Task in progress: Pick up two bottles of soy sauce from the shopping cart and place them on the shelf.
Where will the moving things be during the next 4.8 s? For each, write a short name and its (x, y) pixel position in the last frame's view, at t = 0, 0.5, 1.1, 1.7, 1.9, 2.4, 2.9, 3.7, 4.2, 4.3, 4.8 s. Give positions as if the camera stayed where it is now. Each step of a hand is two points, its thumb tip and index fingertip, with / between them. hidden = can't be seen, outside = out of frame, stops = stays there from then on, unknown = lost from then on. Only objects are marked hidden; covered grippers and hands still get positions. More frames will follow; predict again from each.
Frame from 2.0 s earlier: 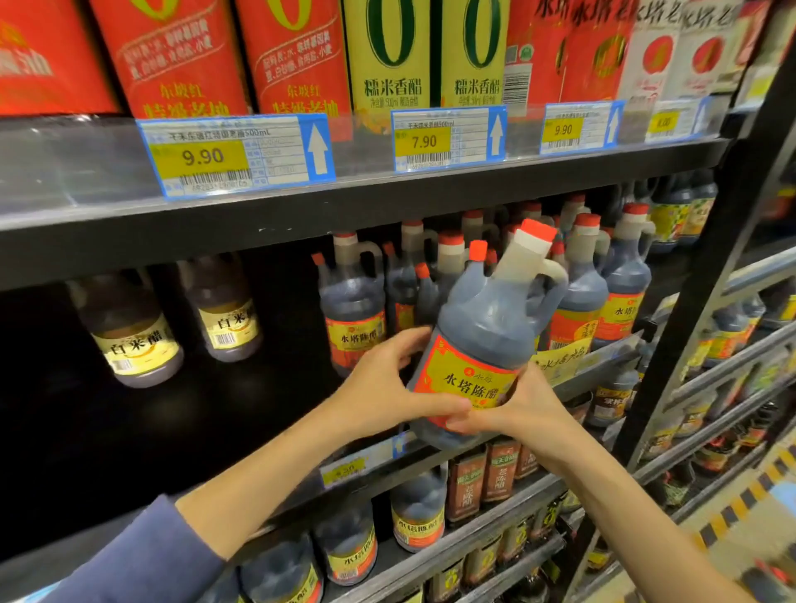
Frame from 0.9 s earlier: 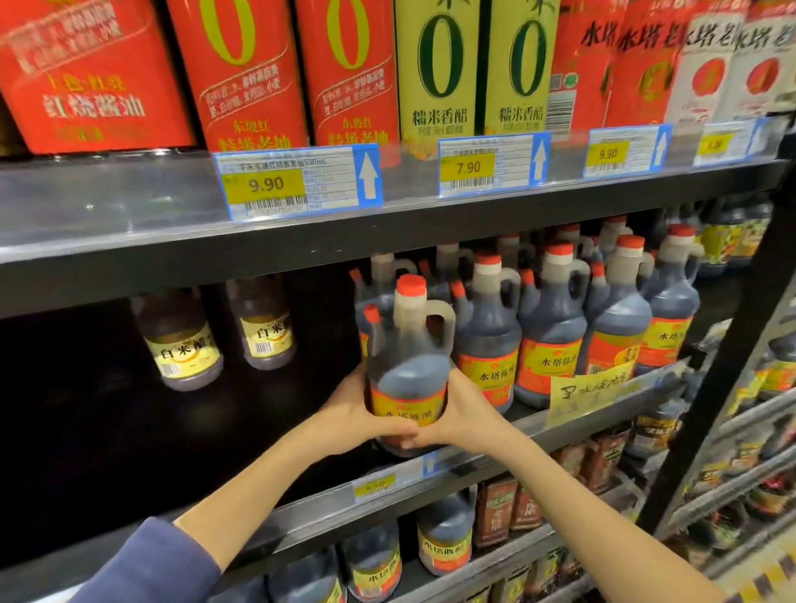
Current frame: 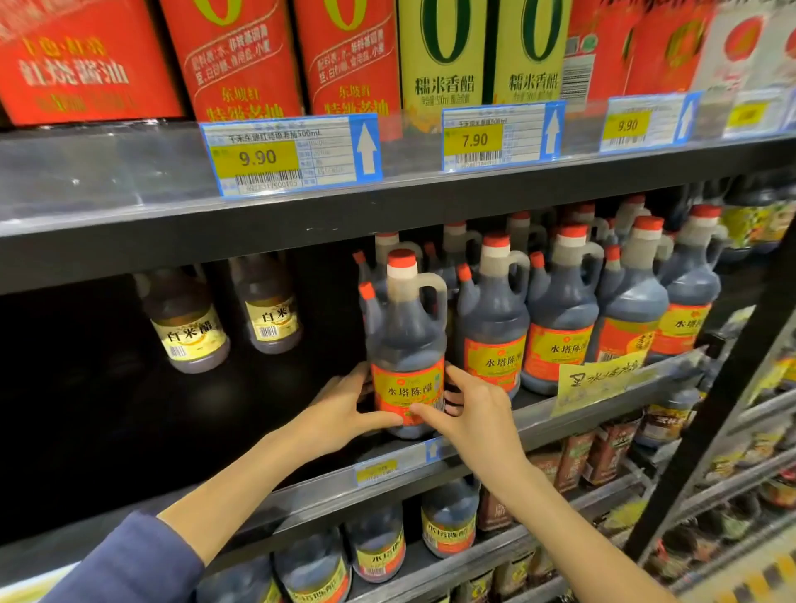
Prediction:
dark sauce jug with red cap and yellow-orange label: (407, 354) (413, 345) (417, 345) (417, 344) (417, 345) (425, 344) (425, 344) hidden hidden hidden hidden
left hand: (405, 416)/(391, 364) (416, 406)/(392, 362) (421, 404)/(393, 366) (421, 408)/(395, 364) (421, 405)/(391, 371) (373, 493)/(338, 429) outside unknown
right hand: (406, 400)/(426, 381) (418, 388)/(438, 355) (423, 390)/(438, 363) (420, 390)/(443, 362) (425, 391)/(448, 359) (442, 432)/(484, 423) outside unknown

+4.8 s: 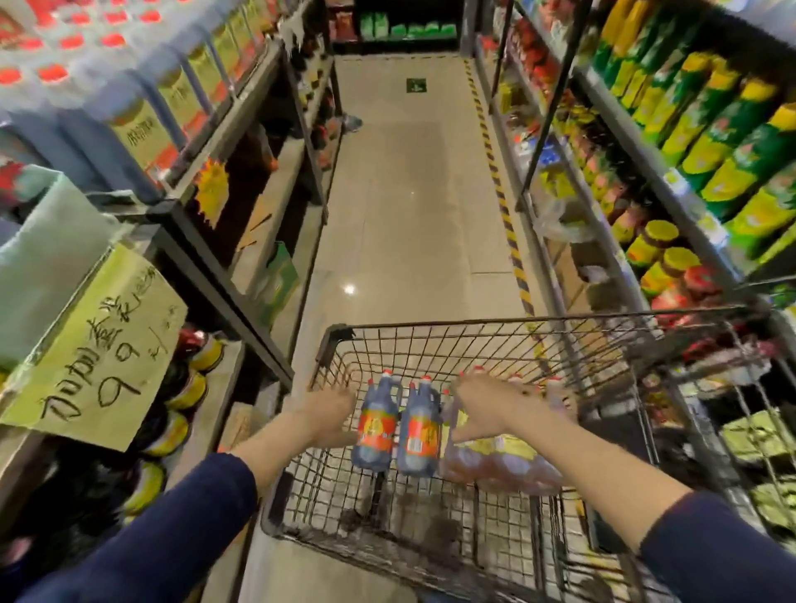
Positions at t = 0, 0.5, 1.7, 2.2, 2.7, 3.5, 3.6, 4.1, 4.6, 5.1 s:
dark sauce jug with red cap and orange label with yellow circle: (377, 425) (377, 425) (380, 426) (379, 421) (372, 415) (359, 422) (359, 421) (363, 409) (431, 338) (772, 393)
dark sauce jug with red cap and orange label with yellow circle: (420, 431) (420, 431) (419, 434) (424, 446) (417, 439) (410, 442) (410, 439) (435, 413) (529, 374) outside
left hand: (362, 428)/(352, 392) (370, 437)/(355, 409) (394, 442)/(372, 438) (388, 436)/(381, 434) (380, 422)/(374, 433) (369, 431)/(358, 441) (370, 432)/(359, 439) (378, 429)/(358, 424) (427, 387)/(427, 349) (768, 521)/(721, 408)
right hand: (445, 438)/(456, 414) (429, 432)/(433, 407) (411, 437)/(417, 419) (409, 458)/(425, 447) (391, 450)/(425, 438) (387, 446)/(401, 445) (387, 446)/(399, 444) (415, 434)/(429, 410) (478, 406)/(523, 379) outside

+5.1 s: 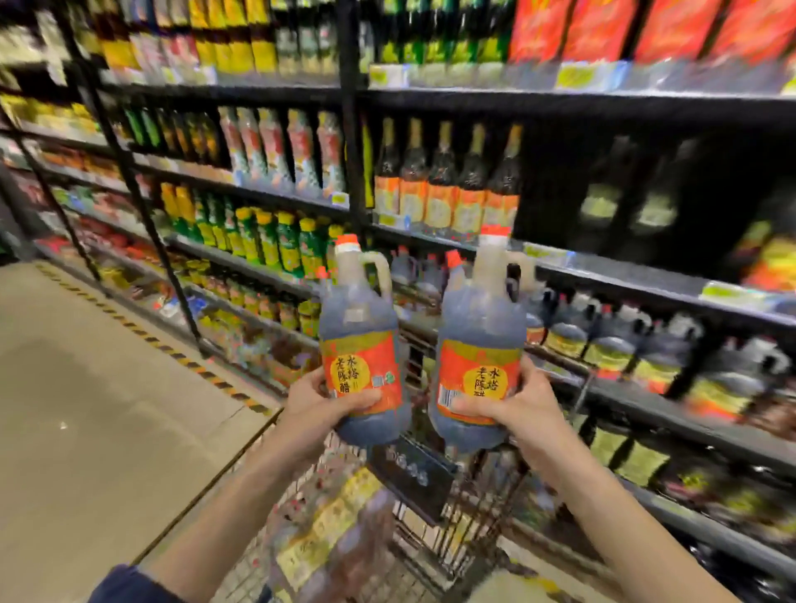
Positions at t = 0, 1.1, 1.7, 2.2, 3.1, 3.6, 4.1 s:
dark sauce jug with red cap and orange label with yellow circle: (361, 356) outside (764, 197) (739, 211) (729, 218) (729, 218) (737, 209)
dark sauce jug with red cap and orange label with yellow circle: (479, 357) outside outside outside outside outside outside
left hand: (379, 407)/(362, 377) outside/(757, 244) (773, 242)/(736, 194) (731, 259)/(716, 213) (714, 266)/(703, 223) (718, 264)/(702, 230) (737, 251)/(711, 223)
right hand: (445, 407)/(478, 357) outside outside outside outside (791, 260)/outside (781, 259)/outside

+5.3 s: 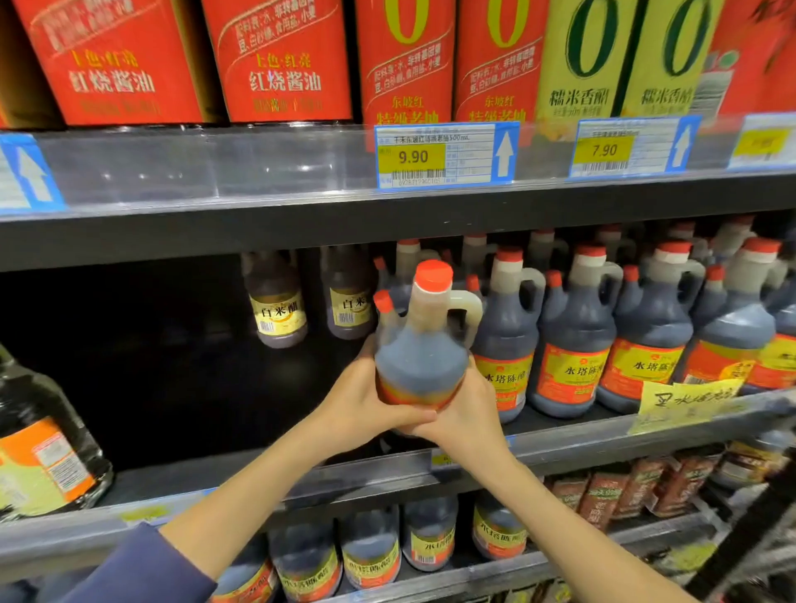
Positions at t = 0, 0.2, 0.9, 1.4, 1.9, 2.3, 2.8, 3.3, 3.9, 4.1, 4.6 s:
left hand: (431, 415)/(412, 351) (427, 413)/(402, 345) (418, 424)/(398, 358) (411, 431)/(399, 381) (422, 422)/(395, 378) (424, 425)/(395, 376) (428, 423)/(403, 379) (426, 424)/(407, 380) (394, 428)/(365, 392) (354, 488)/(326, 441) outside
right hand: (386, 415)/(423, 353) (388, 418)/(417, 371) (412, 417)/(442, 388) (413, 419)/(441, 384) (426, 404)/(454, 388) (430, 406)/(453, 386) (426, 415)/(459, 404) (423, 402)/(456, 393) (448, 417)/(460, 390) (455, 451)/(454, 404) outside

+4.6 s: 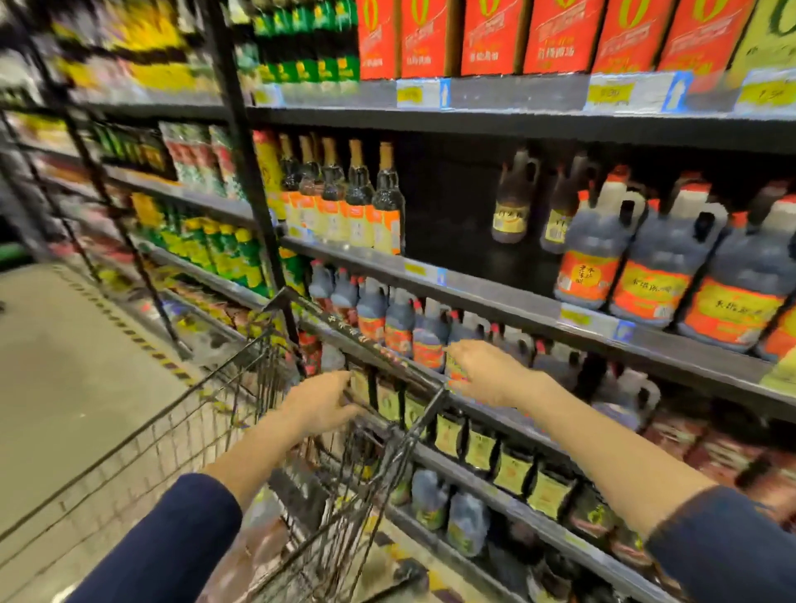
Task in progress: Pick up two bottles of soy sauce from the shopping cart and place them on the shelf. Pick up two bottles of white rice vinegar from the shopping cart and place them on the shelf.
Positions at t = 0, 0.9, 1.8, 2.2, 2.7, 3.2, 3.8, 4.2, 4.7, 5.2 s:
white rice vinegar jug with yellow label: hidden (156, 567) (156, 567) (156, 567) (147, 561) (110, 586) outside outside (52, 570) (21, 470)
white rice vinegar jug with yellow label: hidden (203, 532) (203, 532) (203, 532) (203, 532) (201, 533) (180, 554) (177, 550) (165, 524) (157, 447)
left hand: (362, 404)/(354, 376) (46, 569)/(37, 536) (124, 576)/(105, 582) (183, 601)/outside (173, 572)/(157, 582) (127, 585)/outside outside outside (74, 573)/(76, 595) (18, 494)/(36, 492)
right hand: (444, 377)/(449, 356) (174, 496)/(180, 459) (194, 537)/(210, 523) (203, 534)/(212, 522) (203, 538)/(208, 530) (189, 549)/(219, 538) (152, 584)/(181, 567) (151, 577)/(176, 559) (150, 546)/(160, 528) (118, 487)/(151, 459)

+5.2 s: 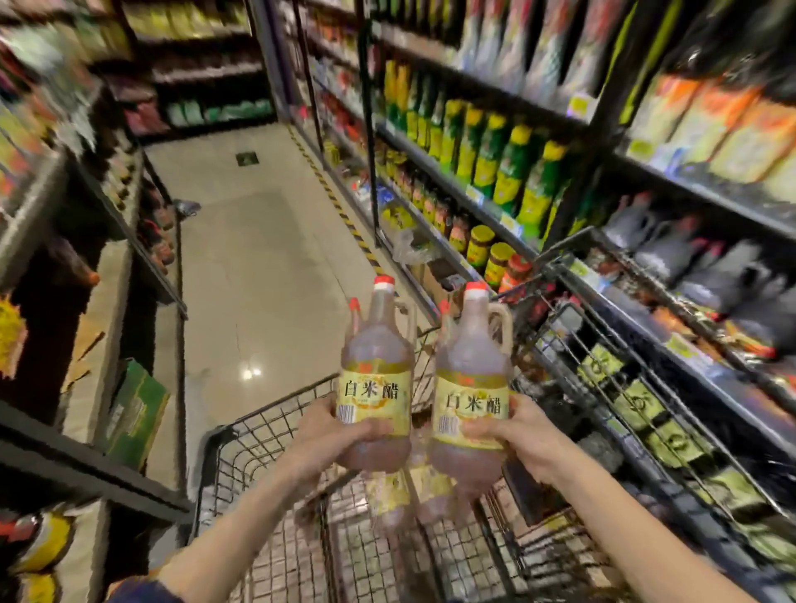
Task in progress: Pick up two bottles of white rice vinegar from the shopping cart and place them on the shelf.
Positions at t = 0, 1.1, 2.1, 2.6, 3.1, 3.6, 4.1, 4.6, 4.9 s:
white rice vinegar jug with yellow label: (376, 387) outside outside outside outside outside outside outside outside
white rice vinegar jug with yellow label: (471, 398) hidden hidden hidden hidden hidden outside outside outside
left hand: (401, 440)/(374, 405) outside outside outside outside outside outside outside outside

